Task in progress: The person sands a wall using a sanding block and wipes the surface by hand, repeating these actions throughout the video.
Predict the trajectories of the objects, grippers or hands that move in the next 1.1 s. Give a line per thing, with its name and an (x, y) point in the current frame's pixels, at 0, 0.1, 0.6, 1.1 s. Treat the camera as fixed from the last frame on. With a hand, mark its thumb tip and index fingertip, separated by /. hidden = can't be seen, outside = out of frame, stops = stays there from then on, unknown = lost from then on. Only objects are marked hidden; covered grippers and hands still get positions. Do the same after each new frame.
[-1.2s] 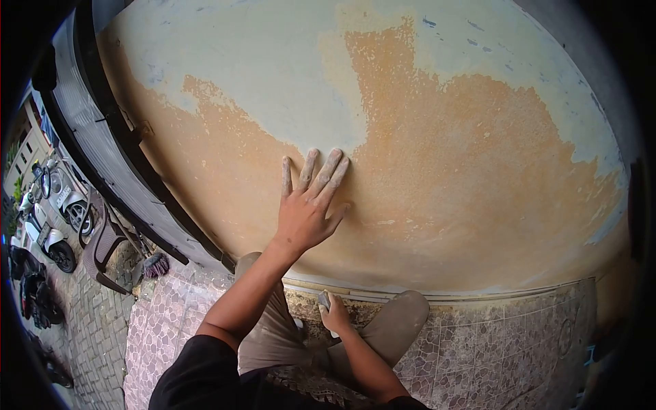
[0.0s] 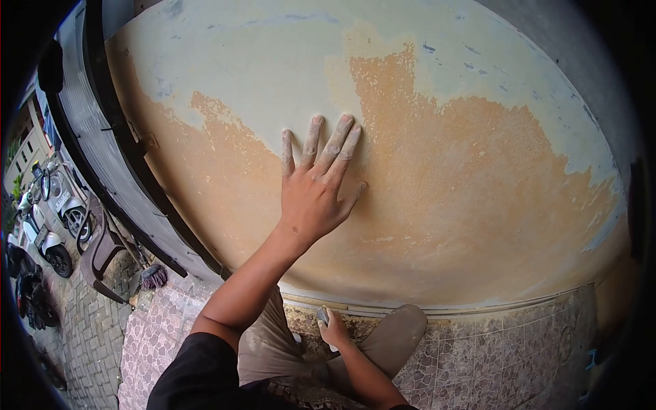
left hand: (360, 186)/(359, 128) (361, 169)/(350, 109) (364, 189)/(357, 132) (354, 229)/(356, 181)

